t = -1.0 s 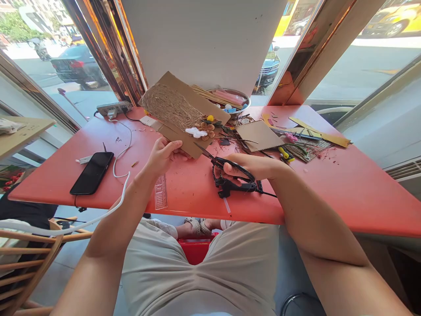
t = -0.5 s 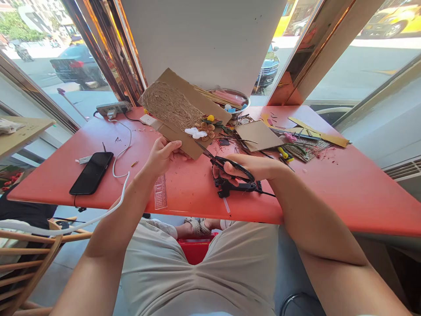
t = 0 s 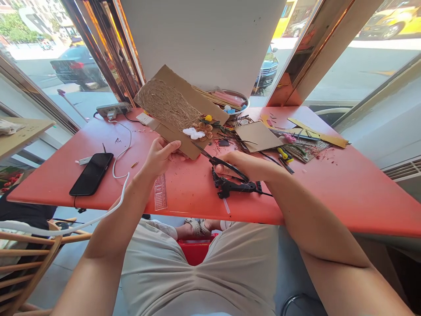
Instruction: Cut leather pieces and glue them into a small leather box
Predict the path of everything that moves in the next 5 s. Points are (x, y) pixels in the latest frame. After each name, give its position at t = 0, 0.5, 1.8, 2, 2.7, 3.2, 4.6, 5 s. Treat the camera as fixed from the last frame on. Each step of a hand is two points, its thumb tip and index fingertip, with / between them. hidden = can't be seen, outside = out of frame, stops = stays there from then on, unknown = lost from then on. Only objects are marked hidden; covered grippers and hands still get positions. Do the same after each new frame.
black scissors: (220, 163) (218, 166) (231, 144) (231, 142) (235, 157) (239, 158) (243, 157) (245, 163)
tan and dark sheet with twine and flowers: (179, 106) (180, 106) (198, 83) (196, 85) (189, 95) (193, 93) (196, 94) (196, 90)
left hand: (183, 143)/(180, 141) (187, 148)/(184, 145) (208, 128)/(195, 138) (210, 128)/(195, 139) (214, 140)/(203, 155) (221, 142)/(206, 160) (221, 141)/(205, 160) (224, 147)/(204, 165)
right hand: (205, 171)/(230, 174) (204, 170)/(226, 174) (220, 151)/(226, 163) (228, 144)/(223, 162) (229, 155)/(226, 171) (231, 156)/(226, 168) (232, 156)/(233, 169) (233, 162)/(235, 168)

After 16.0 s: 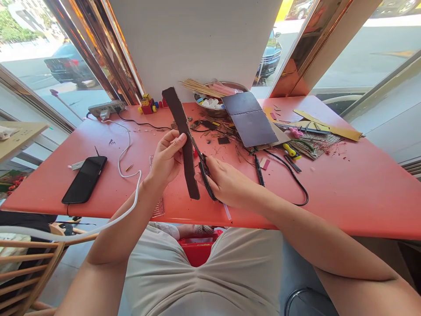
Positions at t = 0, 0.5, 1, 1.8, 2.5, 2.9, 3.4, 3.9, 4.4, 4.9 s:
long tan and dark leather strip: (185, 140) (189, 153) (194, 159) (194, 160) (196, 161) (193, 165) (193, 169) (194, 171) (196, 173) (191, 173)
left hand: (192, 128)/(180, 140) (200, 139)/(179, 146) (193, 141)/(177, 153) (196, 140)/(180, 153) (196, 146)/(185, 156) (188, 135)/(177, 150) (187, 138)/(177, 155) (189, 141)/(181, 158) (192, 143)/(181, 160) (187, 133)/(175, 154)
right hand: (192, 171)/(196, 174) (189, 162)/(201, 179) (191, 161)/(209, 181) (188, 162)/(209, 181) (193, 157)/(210, 181) (187, 161)/(209, 182) (184, 164)/(208, 185) (193, 164)/(206, 187) (196, 163)/(206, 186) (188, 164)/(202, 187)

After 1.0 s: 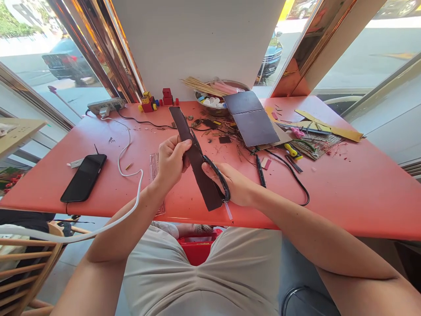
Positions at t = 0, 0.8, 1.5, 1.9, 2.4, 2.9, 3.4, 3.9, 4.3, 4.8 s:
long tan and dark leather strip: (195, 158) (195, 159) (198, 160) (194, 164) (194, 168) (196, 170) (197, 172) (192, 172) (195, 176) (197, 178)
left hand: (195, 140)/(178, 151) (198, 139)/(181, 152) (198, 145)/(186, 155) (190, 134)/(179, 149) (188, 137)/(178, 154) (190, 139)/(182, 157) (193, 141)/(182, 159) (189, 132)/(176, 152) (188, 132)/(171, 155) (190, 135)/(174, 156)
right hand: (194, 160)/(211, 181) (191, 161)/(211, 181) (196, 156)/(212, 180) (190, 160)/(211, 182) (186, 163)/(209, 185) (195, 163)/(207, 186) (199, 162)/(208, 185) (191, 163)/(203, 186) (193, 165)/(207, 187) (194, 165)/(207, 186)

